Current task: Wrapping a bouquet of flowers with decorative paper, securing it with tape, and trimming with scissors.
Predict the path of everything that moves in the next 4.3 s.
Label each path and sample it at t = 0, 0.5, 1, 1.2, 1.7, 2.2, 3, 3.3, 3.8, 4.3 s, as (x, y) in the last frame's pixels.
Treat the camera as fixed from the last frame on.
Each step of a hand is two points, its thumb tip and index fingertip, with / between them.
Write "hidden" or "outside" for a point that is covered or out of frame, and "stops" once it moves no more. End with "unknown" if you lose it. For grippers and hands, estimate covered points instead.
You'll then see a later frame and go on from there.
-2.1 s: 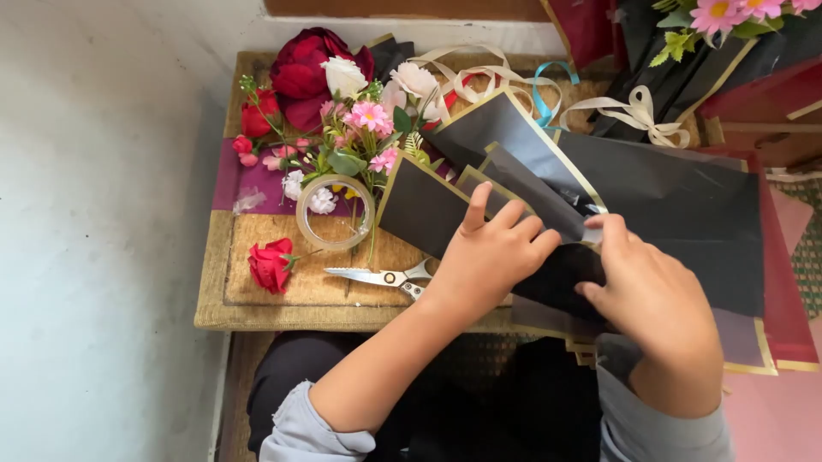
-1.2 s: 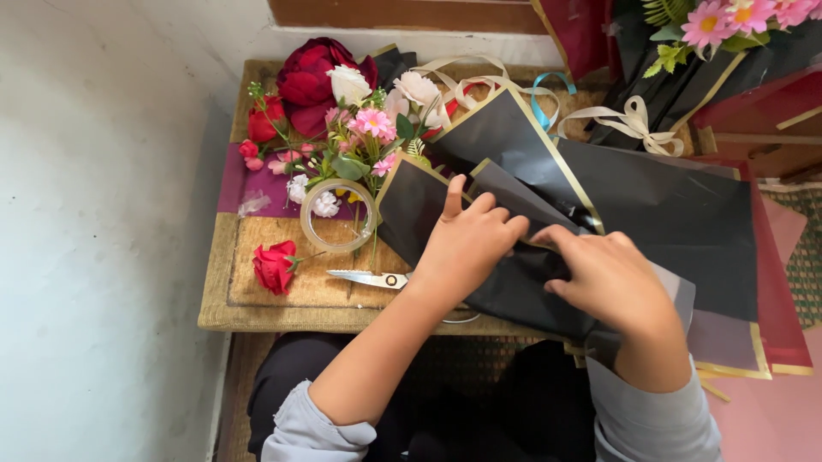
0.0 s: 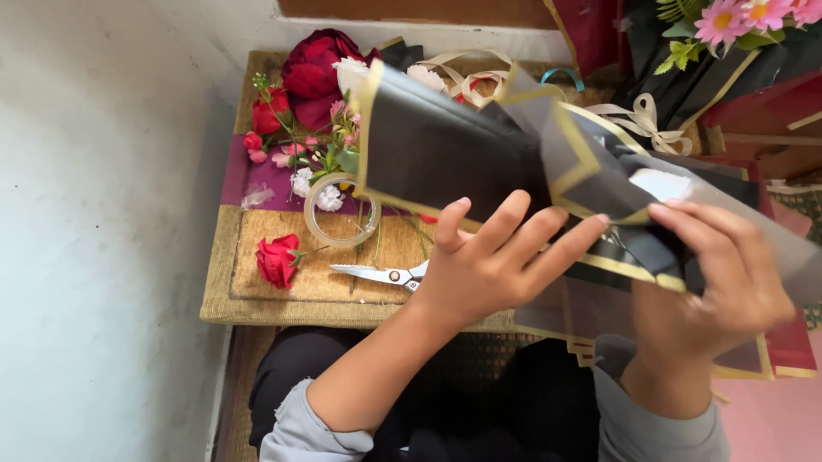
black and translucent gold-edged bouquet wrap: (559, 173) (503, 145) (514, 175) (523, 177) (536, 180) (530, 169) (515, 166) (509, 163) (507, 161) (557, 155)
left hand: (571, 219)/(593, 201) (452, 213)/(472, 185) (478, 218)/(484, 221) (482, 225)/(489, 231) (500, 213)/(509, 223) (484, 215)/(501, 219) (479, 221)/(491, 226) (472, 224)/(488, 221) (536, 191)/(541, 178) (530, 234)/(583, 239)
right hand: (634, 222)/(657, 205) (518, 207)/(500, 190) (546, 258)/(532, 236) (549, 255)/(544, 242) (591, 259)/(575, 248) (573, 248)/(574, 239) (558, 237)/(548, 223) (558, 223)/(547, 216) (580, 213)/(574, 198) (607, 188)/(615, 176)

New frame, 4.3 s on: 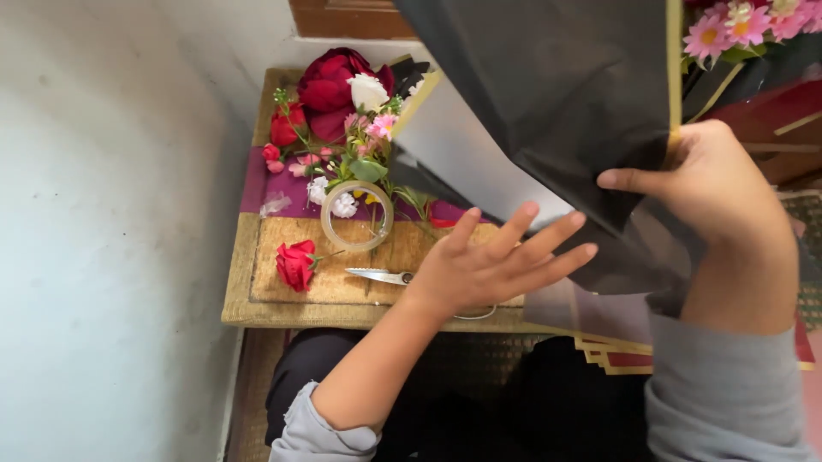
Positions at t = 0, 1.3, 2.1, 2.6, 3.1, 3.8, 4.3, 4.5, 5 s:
black and translucent gold-edged bouquet wrap: (565, 154) (553, 147) (530, 173) (539, 174) (543, 179) (543, 179) (517, 173) (511, 176) (497, 187)
left hand: (539, 231)/(592, 235) (499, 218)/(503, 210) (543, 222)/(588, 207) (541, 221)/(594, 206) (549, 228)/(575, 205) (559, 221)/(577, 203) (586, 263)/(609, 245) (570, 269)/(596, 233) (569, 277)/(575, 238)
right hand: (614, 186)/(622, 175) (640, 157)/(643, 147) (601, 197)/(588, 158) (606, 218)/(609, 199) (630, 215)/(630, 196) (634, 235)/(639, 204) (611, 225)/(610, 200) (610, 221)/(610, 199) (593, 229)/(590, 212)

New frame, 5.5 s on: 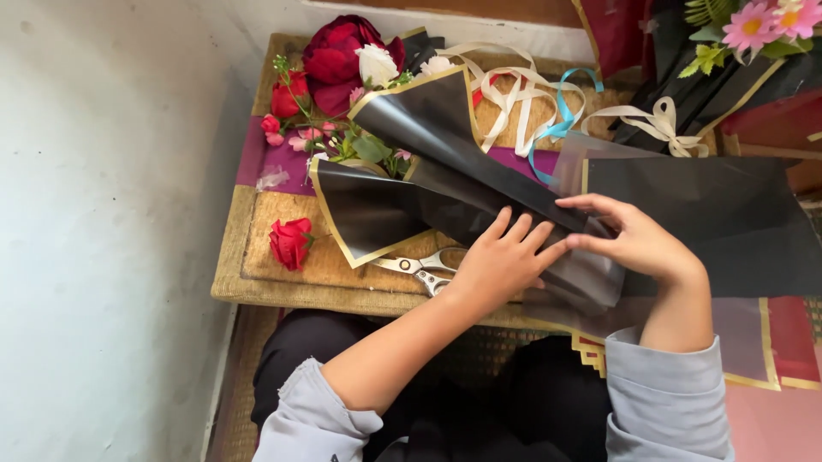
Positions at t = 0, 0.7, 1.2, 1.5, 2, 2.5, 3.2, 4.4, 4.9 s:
black and translucent gold-edged bouquet wrap: (482, 186) (526, 174) (492, 169) (475, 171) (473, 167) (480, 160) (503, 111) (472, 126) (519, 108)
left hand: (535, 281)/(564, 232) (558, 264)/(596, 250) (519, 222)/(596, 219) (517, 220)/(602, 226) (537, 223)/(583, 215) (520, 229)/(585, 217) (552, 250)/(513, 164) (478, 189)/(441, 162) (484, 194)/(455, 143)
right hand: (575, 246)/(561, 209) (652, 176)/(632, 178) (599, 209)/(585, 186) (602, 209)/(584, 187) (571, 240)/(576, 200) (577, 220)/(577, 206) (523, 178)/(536, 158) (502, 210)/(560, 127) (500, 198)/(581, 137)

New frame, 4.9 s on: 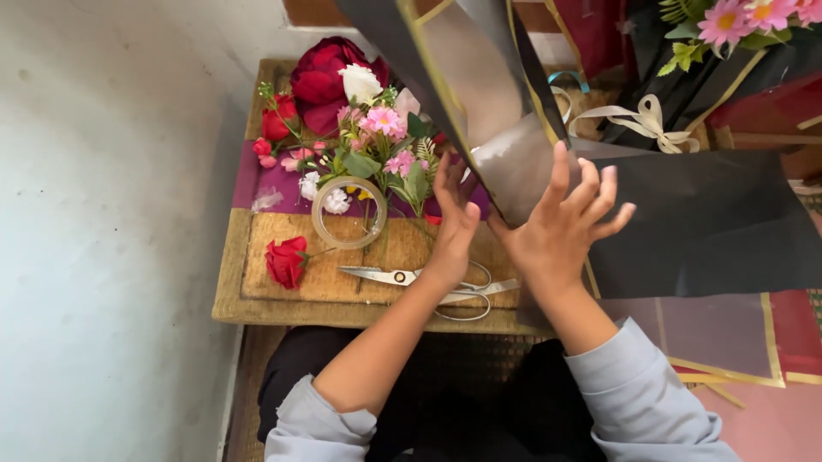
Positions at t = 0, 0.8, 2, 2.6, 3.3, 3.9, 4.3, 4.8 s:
black and translucent gold-edged bouquet wrap: (501, 115) (503, 119) (460, 138) (460, 136) (467, 136) (492, 113) (522, 104) (514, 107)
left hand: (471, 200)/(441, 152) (449, 190)/(409, 169) (412, 200)/(412, 213) (421, 207)/(420, 214) (470, 237)/(430, 196) (472, 231)/(447, 173) (470, 198)/(459, 156) (468, 190)/(451, 152)
right hand: (489, 203)/(563, 141) (498, 222)/(579, 150) (503, 221)/(522, 168) (493, 223)/(512, 172) (492, 221)/(528, 158) (509, 211)/(542, 150) (510, 207)/(559, 147) (507, 209)/(552, 151)

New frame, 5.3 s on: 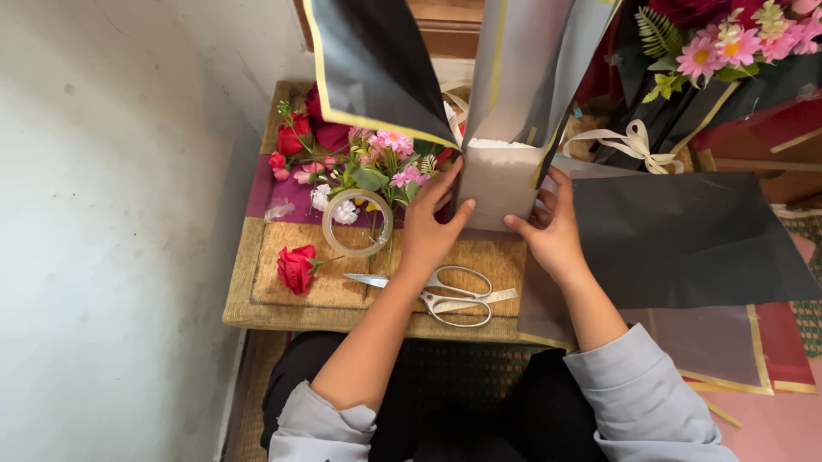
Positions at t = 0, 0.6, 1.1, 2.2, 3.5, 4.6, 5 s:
black and translucent gold-edged bouquet wrap: (507, 128) (511, 131) (509, 122) (535, 166) (570, 172) (583, 198) (582, 219)
left hand: (474, 199)/(461, 157) (473, 205)/(467, 157) (476, 224)/(479, 173) (475, 274)/(501, 214) (487, 231)/(498, 212) (462, 224)/(505, 228) (466, 226)/(496, 202)
right hand: (506, 221)/(547, 166) (502, 226)/(536, 171) (484, 253)/(500, 203) (490, 284)/(480, 239) (508, 222)/(497, 195) (545, 244)/(509, 246) (527, 240)/(498, 223)

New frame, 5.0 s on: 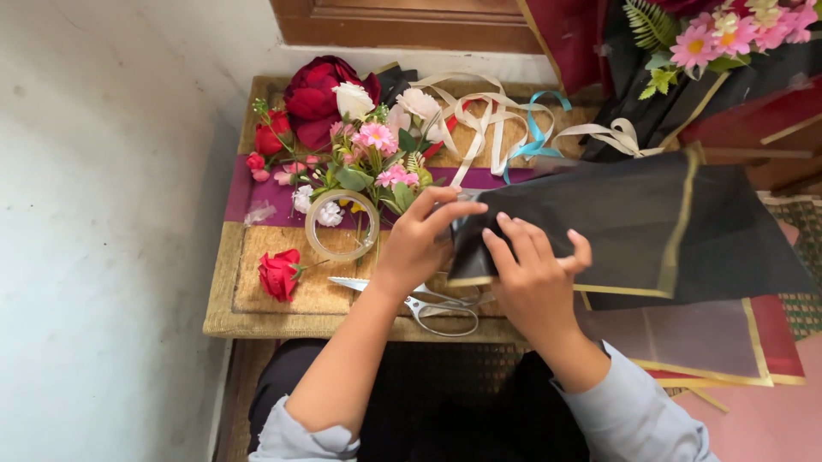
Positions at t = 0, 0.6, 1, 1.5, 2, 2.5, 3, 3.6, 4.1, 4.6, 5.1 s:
black and translucent gold-edged bouquet wrap: (572, 225) (561, 226) (557, 229) (554, 232) (563, 224) (561, 225) (558, 225) (570, 215) (563, 219) (558, 222) (547, 217)
left hand: (453, 232)/(483, 208) (445, 247)/(465, 200) (439, 271)/(461, 205) (486, 237)/(492, 207) (481, 241)/(489, 211) (479, 237)/(483, 204) (481, 237)/(486, 201) (494, 231)/(476, 207) (486, 235)/(475, 212) (484, 232)/(474, 201) (486, 233)/(477, 197)
right hand: (515, 246)/(485, 230) (491, 260)/(485, 208) (473, 266)/(482, 209) (476, 275)/(490, 209) (505, 229)/(513, 202) (498, 233)/(496, 201) (507, 224)/(505, 196) (502, 226)/(501, 200) (502, 234)/(499, 206) (493, 237)/(494, 200) (496, 238)/(503, 199)

